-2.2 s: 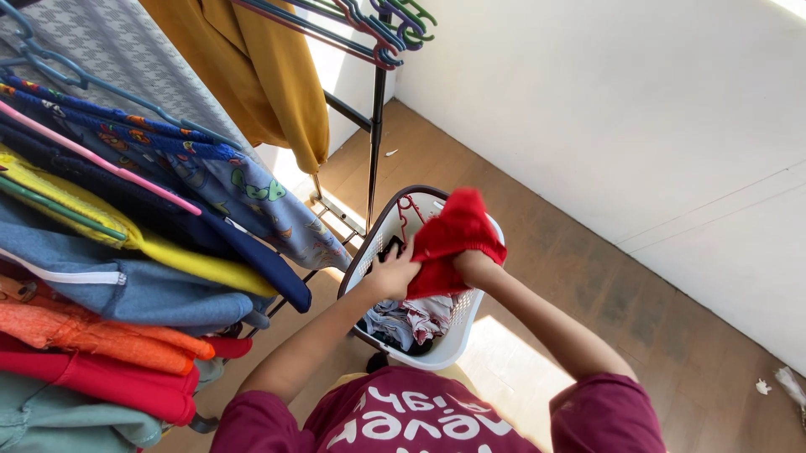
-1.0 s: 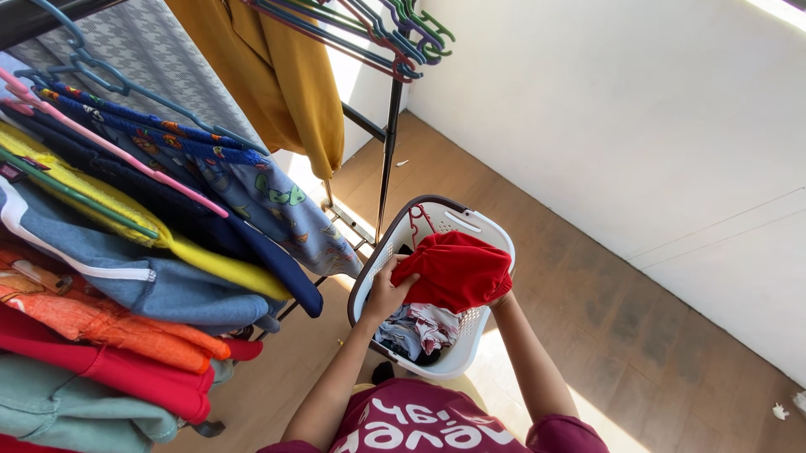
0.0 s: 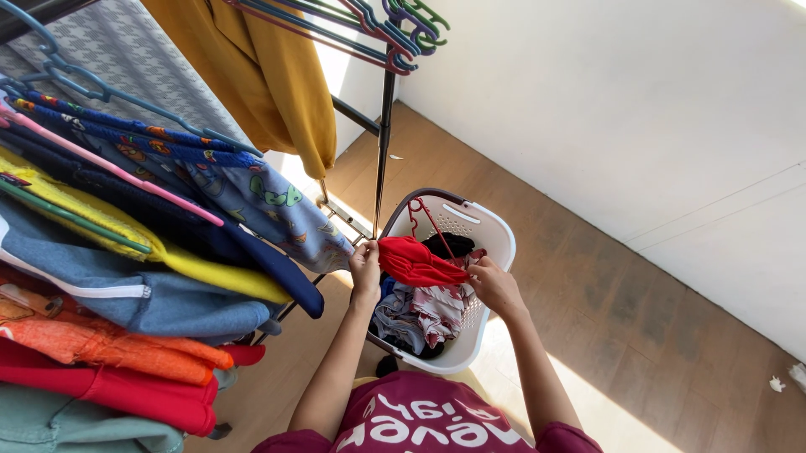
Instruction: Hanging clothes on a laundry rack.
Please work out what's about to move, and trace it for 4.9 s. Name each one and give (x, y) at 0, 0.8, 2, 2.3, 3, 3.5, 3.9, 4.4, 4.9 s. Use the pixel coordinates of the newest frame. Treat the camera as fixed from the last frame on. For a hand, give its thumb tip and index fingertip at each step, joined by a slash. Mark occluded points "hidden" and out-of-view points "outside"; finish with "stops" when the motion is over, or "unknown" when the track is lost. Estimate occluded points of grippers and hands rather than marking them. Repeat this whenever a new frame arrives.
red shorts: (419, 263) (416, 261) (424, 281) (435, 295) (439, 277) (426, 266) (401, 265) stops
left hand: (373, 244)/(380, 246) (422, 272)/(414, 249) (411, 283)/(402, 277) (412, 306)/(411, 299) (418, 306)/(421, 273) (406, 246)/(412, 235) (419, 273)/(400, 223) (399, 271)/(376, 233) (391, 274)/(368, 233)
right hand: (469, 277)/(468, 275) (435, 250)/(426, 239) (442, 242)/(446, 239) (453, 252)/(460, 250) (461, 248)/(461, 243) (455, 231)/(460, 236) (410, 282)/(415, 277) (402, 265)/(394, 264) (415, 263)/(416, 276)

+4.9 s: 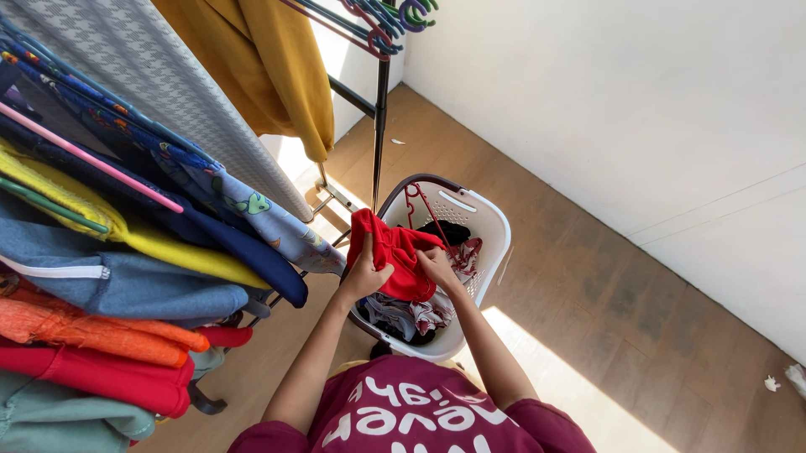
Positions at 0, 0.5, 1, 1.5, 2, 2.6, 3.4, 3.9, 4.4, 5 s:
red shorts: (397, 255) (388, 248) (401, 261) (403, 270) (430, 250) (422, 252) (429, 241) (398, 249) (400, 254) (400, 256)
red plastic hanger: (422, 210) (422, 210) (422, 210) (422, 210) (422, 210) (422, 210) (422, 210) (420, 211) (431, 215) (472, 222)
left hand: (390, 264)/(369, 222) (390, 261)/(365, 222) (397, 287)/(374, 236) (390, 281)/(369, 233) (393, 258)/(373, 215) (458, 271)/(452, 241) (416, 227)/(422, 225) (408, 299)/(413, 269) (401, 304)/(409, 279) (397, 243)/(399, 244)
right hand: (415, 254)/(417, 267) (392, 257)/(387, 255) (395, 268)/(392, 250) (425, 277)/(433, 280) (507, 210)/(504, 218) (454, 220)/(455, 210) (459, 231)/(453, 217) (433, 242)/(429, 237) (421, 240)/(422, 231) (450, 231)/(454, 215)

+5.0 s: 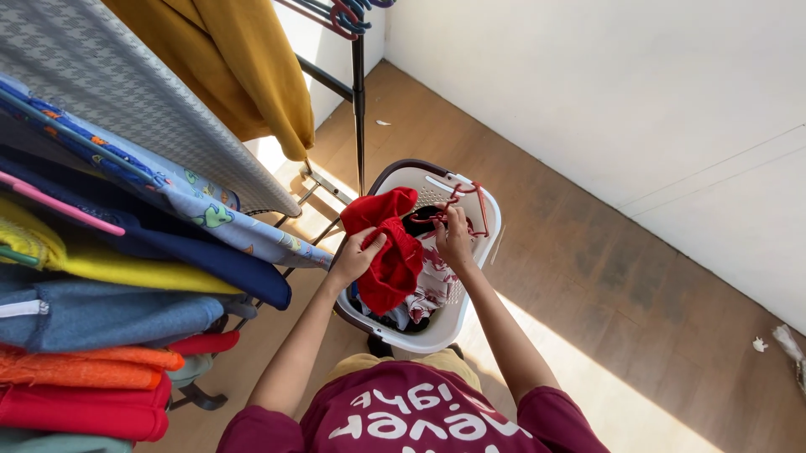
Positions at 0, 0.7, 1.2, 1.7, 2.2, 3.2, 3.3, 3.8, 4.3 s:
red shorts: (388, 247) (402, 254) (441, 241) (401, 230) (399, 231) (418, 211) (418, 212) (416, 209) (414, 206)
red plastic hanger: (458, 211) (457, 210) (511, 211) (466, 252) (431, 253) (459, 190) (459, 188) (449, 189) (441, 193)
left hand: (384, 234)/(387, 234) (418, 226)/(418, 211) (406, 228)/(412, 214) (385, 234)/(384, 192) (386, 235)/(386, 190) (423, 272)/(413, 232) (424, 274)/(414, 231) (422, 277)/(417, 228) (411, 277)/(407, 226)
right hand: (438, 218)/(441, 201) (427, 230)/(450, 217) (485, 211)/(503, 204) (471, 214)/(460, 222) (438, 220)/(426, 216) (466, 182)/(462, 177) (464, 183)/(459, 176) (450, 184)/(447, 179) (438, 189)/(437, 184)

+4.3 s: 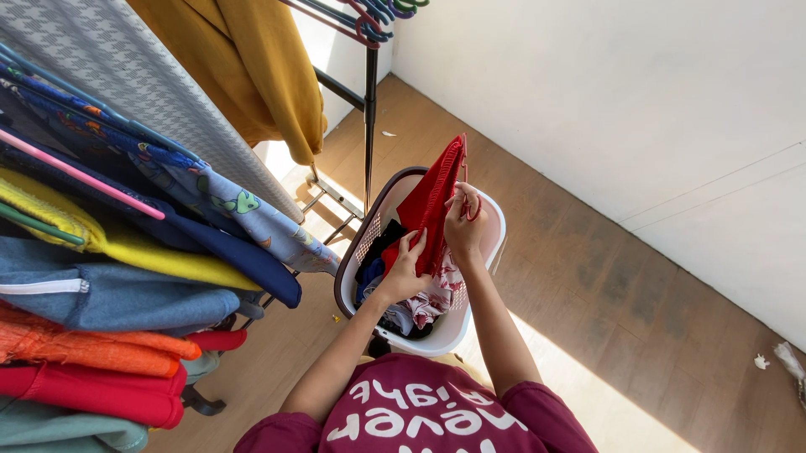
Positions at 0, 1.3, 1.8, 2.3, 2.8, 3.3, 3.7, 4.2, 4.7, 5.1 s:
red shorts: (431, 208) (436, 211) (456, 209) (429, 161) (214, 103) (215, 140) stops
red plastic hanger: (463, 191) (494, 145) (482, 119) outside (124, 7) (163, 140) stops
dark red plastic hanger: hidden outside outside outside outside outside outside (397, 196) (481, 234) (480, 259)
left hand: (427, 276)/(424, 226) (389, 163)/(384, 164) (395, 168)/(372, 157) outside outside outside unknown
right hand: (457, 190)/(456, 185) (492, 148)/(510, 167) (494, 118)/(509, 146) outside (136, 3)/outside outside outside (409, 209)/(406, 205) (484, 229)/(478, 237) (483, 252)/(479, 257)

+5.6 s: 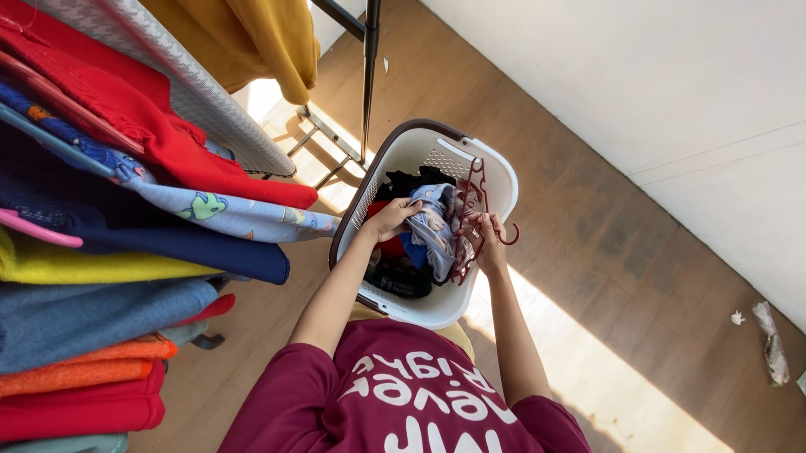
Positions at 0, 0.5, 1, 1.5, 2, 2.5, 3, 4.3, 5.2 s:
dark red plastic hanger: (476, 219) (480, 214) (481, 204) (467, 205) (457, 214) (473, 200) (473, 188) (441, 182) (434, 188)
red printed shirt: (385, 229) (385, 229) (395, 220) (411, 232) (395, 202) (407, 190) (422, 219) (407, 224) (401, 227)
light blue garment: (431, 224) (356, 310) stops
royal blue garment: (414, 249) (430, 181) stops
left hand: (420, 204)/(426, 211) (387, 252)/(369, 239) (393, 232)/(393, 229) (423, 205)/(431, 208) (389, 167)/(405, 162) (353, 143)/(356, 136) (427, 252)/(424, 230) (402, 195)/(408, 202) (403, 199)/(406, 205)
right hand: (485, 214)/(479, 218) (489, 209)/(486, 213) (491, 203)/(488, 206) (478, 205)/(476, 209) (453, 209)/(458, 212) (447, 201)/(454, 192) (461, 181)/(457, 184) (404, 215)/(433, 208) (409, 208)/(430, 209)

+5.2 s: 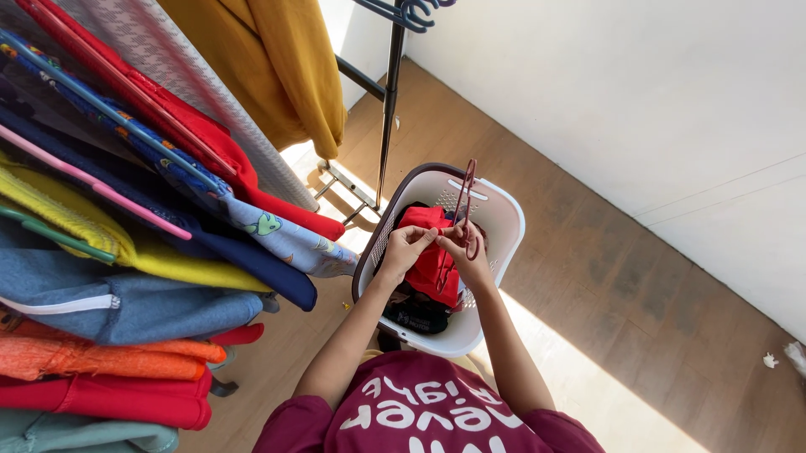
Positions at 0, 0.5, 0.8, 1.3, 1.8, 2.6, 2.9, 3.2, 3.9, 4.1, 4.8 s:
dark red plastic hanger: (465, 216) (461, 218) (520, 218) (477, 198) (570, 206) (479, 209) (455, 206) (520, 193) (489, 182) (510, 181) (461, 208)
red printed shirt: (432, 255) (409, 270) (425, 261) (418, 266) (449, 259) (398, 234) (412, 259) (428, 233) (425, 226) (436, 247) (420, 256)
left hand: (432, 231)/(434, 237) (388, 230)/(384, 234) (394, 251)/(389, 239) (422, 272)/(427, 241) (405, 266)/(402, 259) (387, 226)/(387, 207) (391, 230)/(381, 220) (389, 221)/(373, 208) (433, 268)/(420, 222) (419, 241)/(426, 231) (425, 200)/(428, 211)
right hand: (439, 238)/(459, 238) (438, 238)/(454, 240) (496, 216)/(509, 221) (449, 224)/(467, 226) (541, 216)/(555, 221) (448, 235)/(461, 226) (443, 234)/(452, 229) (492, 217)/(503, 217) (476, 199)/(488, 199) (493, 196)/(506, 198) (438, 240)/(448, 231)

